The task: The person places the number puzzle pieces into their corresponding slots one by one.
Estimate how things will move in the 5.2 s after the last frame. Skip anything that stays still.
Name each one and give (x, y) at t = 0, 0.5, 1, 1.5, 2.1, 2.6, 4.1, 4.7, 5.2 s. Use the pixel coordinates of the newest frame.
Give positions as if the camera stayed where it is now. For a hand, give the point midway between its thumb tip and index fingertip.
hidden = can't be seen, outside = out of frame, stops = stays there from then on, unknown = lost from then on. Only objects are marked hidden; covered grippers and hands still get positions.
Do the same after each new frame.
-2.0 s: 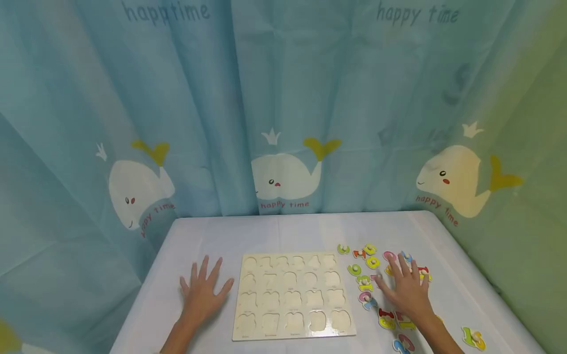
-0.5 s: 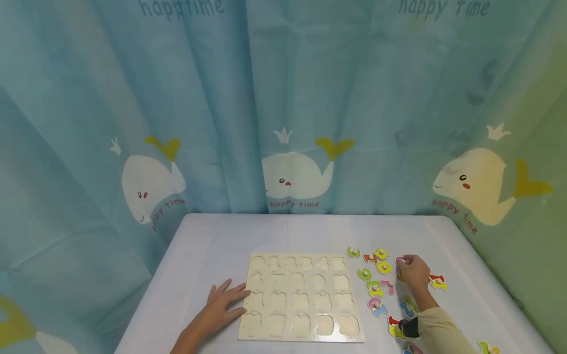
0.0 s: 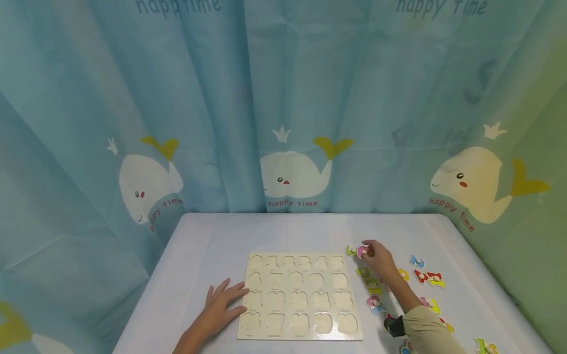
pink number 0 puzzle piece: (362, 252) (300, 259) (270, 264) (256, 263) stops
right hand: (365, 250) (300, 257) (269, 261) (256, 260) (255, 259) (270, 252) (365, 246) (390, 252) (367, 252)

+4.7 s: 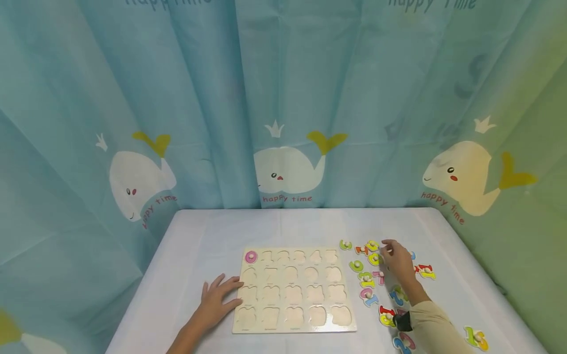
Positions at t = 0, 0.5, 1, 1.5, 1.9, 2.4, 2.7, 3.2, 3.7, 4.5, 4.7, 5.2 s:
orange-red number 1 puzzle piece: (361, 250) (359, 248) (331, 247) (292, 255) (282, 256) (266, 257) stops
right hand: (383, 246) (361, 246) (331, 247) (290, 251) (280, 251) (265, 252) (265, 254) (280, 248) (331, 236) (380, 239) (386, 239) (412, 252)

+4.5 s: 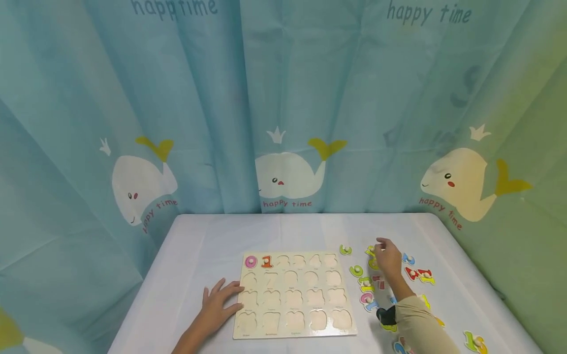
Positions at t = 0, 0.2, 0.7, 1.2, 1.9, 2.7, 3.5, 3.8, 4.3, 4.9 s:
blue number 2 puzzle piece: (408, 259) (408, 259) (407, 257) (387, 249) (308, 259) (282, 260) stops
right hand: (379, 243) (385, 244) (411, 256) (392, 246) (307, 256) (280, 258) (331, 245) (349, 248) stops

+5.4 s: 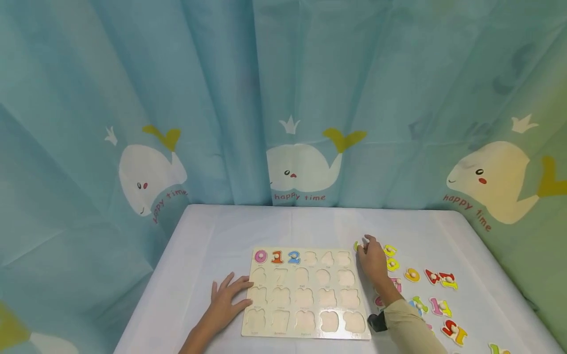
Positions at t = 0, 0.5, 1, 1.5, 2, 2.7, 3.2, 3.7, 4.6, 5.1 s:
green number 3 puzzle piece: (360, 245) (346, 245) (312, 256) stops
red number 4 puzzle piece: (432, 276) (432, 276) (432, 276) (432, 276) (432, 276) (432, 276) (432, 276) (432, 276) (430, 274) (406, 263)
right hand: (363, 242) (349, 240) (310, 251) (308, 252) (324, 247) (386, 250) (409, 267) (456, 282) (432, 275) (400, 261)

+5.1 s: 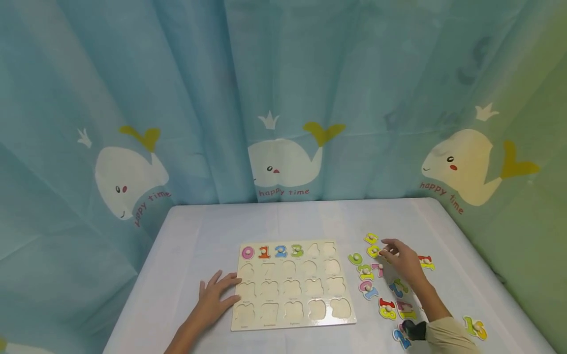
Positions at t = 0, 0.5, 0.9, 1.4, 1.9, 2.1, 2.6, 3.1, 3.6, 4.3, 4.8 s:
red number 4 puzzle piece: (387, 250) (329, 249) (315, 248) stops
yellow number 5 puzzle piece: (371, 239) (371, 239) (371, 239) (371, 239) (370, 238) (370, 238) (352, 238) (329, 248) stops
right hand: (382, 248) (325, 251) (311, 247) (312, 245) (364, 234) (370, 236) (353, 235) (329, 241) (325, 242) (350, 236) (393, 259)

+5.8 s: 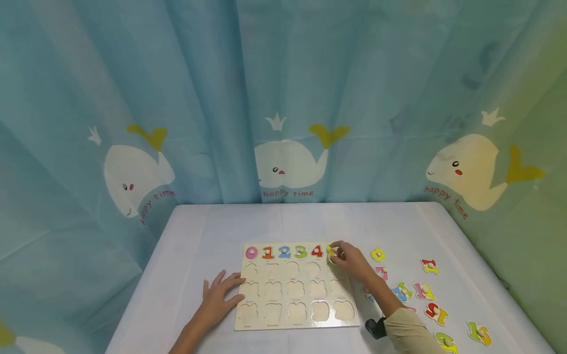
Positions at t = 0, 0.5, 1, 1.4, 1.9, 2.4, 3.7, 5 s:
orange number 6 puzzle piece: (333, 255) (290, 264) (256, 271) (250, 270) stops
pink number 7 puzzle piece: (382, 272) (382, 272) (382, 272) (382, 272) (382, 272) (382, 272) (383, 265) (272, 270)
right hand: (331, 253) (286, 262) (253, 265) (247, 265) (248, 264) (248, 265) (381, 266) (271, 265)

